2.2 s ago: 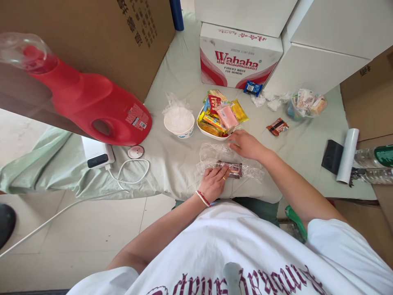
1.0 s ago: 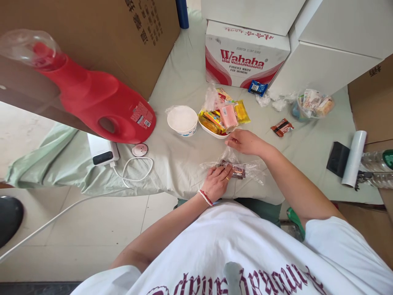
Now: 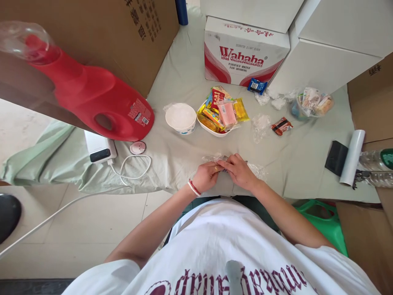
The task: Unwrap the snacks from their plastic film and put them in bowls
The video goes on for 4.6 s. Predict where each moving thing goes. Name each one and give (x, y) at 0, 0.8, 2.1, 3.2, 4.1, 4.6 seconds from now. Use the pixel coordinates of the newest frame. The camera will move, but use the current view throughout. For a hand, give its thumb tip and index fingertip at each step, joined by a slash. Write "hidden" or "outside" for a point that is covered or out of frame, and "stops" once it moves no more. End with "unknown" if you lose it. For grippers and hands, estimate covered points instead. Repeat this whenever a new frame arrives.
dark brown snack packet: (226, 162) (233, 166) (233, 161) (350, 81) (328, 93) (328, 93)
clear plastic film sheet: (236, 162) (241, 168) (232, 160) (350, 81) (328, 93) (328, 93)
clear plastic film sheet: (261, 127) (261, 127) (261, 127) (261, 127) (244, 134) (244, 160)
left hand: (216, 172)/(226, 173) (219, 162)/(215, 166) (211, 170)/(219, 165) (200, 174)/(204, 169) (201, 173)/(203, 170) (236, 172)/(229, 159)
right hand: (225, 167)/(215, 164) (227, 179)/(217, 173) (229, 173)/(224, 163) (361, 79)/(361, 72) (246, 138)/(246, 142) (257, 163)/(259, 166)

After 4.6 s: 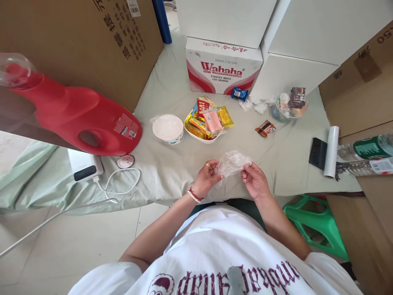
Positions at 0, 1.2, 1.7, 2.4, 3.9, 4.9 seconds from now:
clear plastic film sheet: (233, 163) (225, 169) (222, 172) (220, 163) (227, 164) (231, 166)
left hand: (225, 176)/(218, 164) (220, 177)/(215, 158) (205, 156)/(207, 161) (197, 160)/(204, 162) (204, 169)/(205, 148) (213, 178)/(211, 156)
right hand: (243, 165)/(247, 168) (234, 174)/(232, 173) (240, 176)/(240, 175) (235, 154)/(234, 157) (247, 154)/(245, 159) (255, 145)/(256, 145)

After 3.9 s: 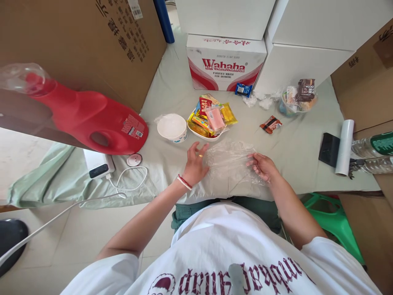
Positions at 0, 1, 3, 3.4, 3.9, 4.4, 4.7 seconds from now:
clear plastic film sheet: (231, 161) (235, 164) (232, 151) (234, 155) stops
white square bowl: (206, 125) (206, 125) (245, 72) (298, 129) (305, 144) stops
pile of colorful snack packets: (210, 116) (210, 116) (219, 104) (225, 103) stops
left hand: (207, 167)/(209, 146) (217, 176)/(215, 154) (210, 165)/(215, 153) (215, 174)/(215, 156) (216, 177)/(216, 155) (216, 168)/(212, 152) (217, 169)/(212, 152)
right hand: (251, 151)/(249, 156) (260, 142)/(261, 142) (260, 81)/(254, 95) (302, 148)/(302, 150) (276, 152)/(269, 144) (248, 184)/(239, 177) (251, 121)/(250, 122)

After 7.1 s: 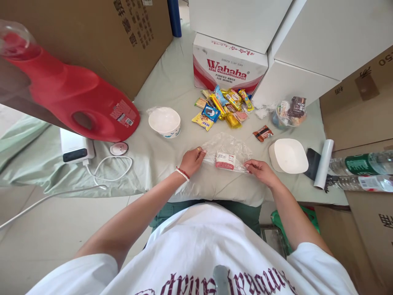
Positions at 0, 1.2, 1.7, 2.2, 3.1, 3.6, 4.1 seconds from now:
clear plastic film sheet: (225, 157) (225, 160) (230, 162) (215, 154) (273, 112) hidden hidden
red and white snack packet: (225, 161) (221, 159) (221, 157) (214, 155) (275, 114) hidden hidden
clear bowl of wrapped snacks: (288, 115) (288, 115) (288, 115) (288, 115) (288, 115) (288, 115) (280, 115)
left hand: (205, 151)/(203, 159) (213, 151)/(215, 150) (222, 168)/(226, 162) (218, 175)/(222, 167) (189, 176)/(195, 171) (189, 176)/(196, 170) (189, 176)/(194, 172)
right hand: (245, 166)/(243, 169) (222, 170)/(216, 170) (241, 167)/(245, 163) (215, 151)/(215, 152) (283, 113)/(278, 109) (285, 95)/(286, 101) (280, 103)/(282, 102)

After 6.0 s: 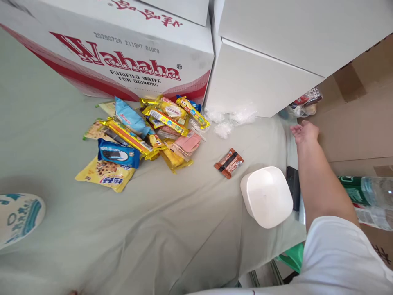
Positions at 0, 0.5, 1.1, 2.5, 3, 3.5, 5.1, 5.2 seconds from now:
round paper bowl with blue print: (18, 219) (18, 219) (18, 219) (159, 243) (155, 234) (145, 247) hidden hidden
wad of crumpled plastic film: outside outside outside hidden (174, 290) (228, 117) (236, 120) (236, 120)

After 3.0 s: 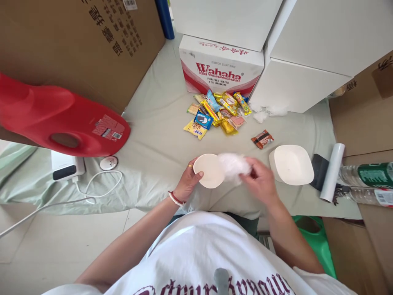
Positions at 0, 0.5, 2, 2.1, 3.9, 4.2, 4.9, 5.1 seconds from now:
wad of crumpled plastic film: (233, 166) (264, 107) (270, 108) stops
left hand: (203, 172)/(202, 159) (196, 174)/(195, 162) (178, 189)/(178, 179) (178, 189)/(177, 180) (144, 204)/(146, 197) (168, 194)/(172, 190) (220, 183)/(213, 177) (212, 179)/(207, 177)
right hand: (240, 169)/(241, 159) (263, 109)/(270, 103) (358, 108)/(349, 108) (336, 141)/(331, 142) unknown

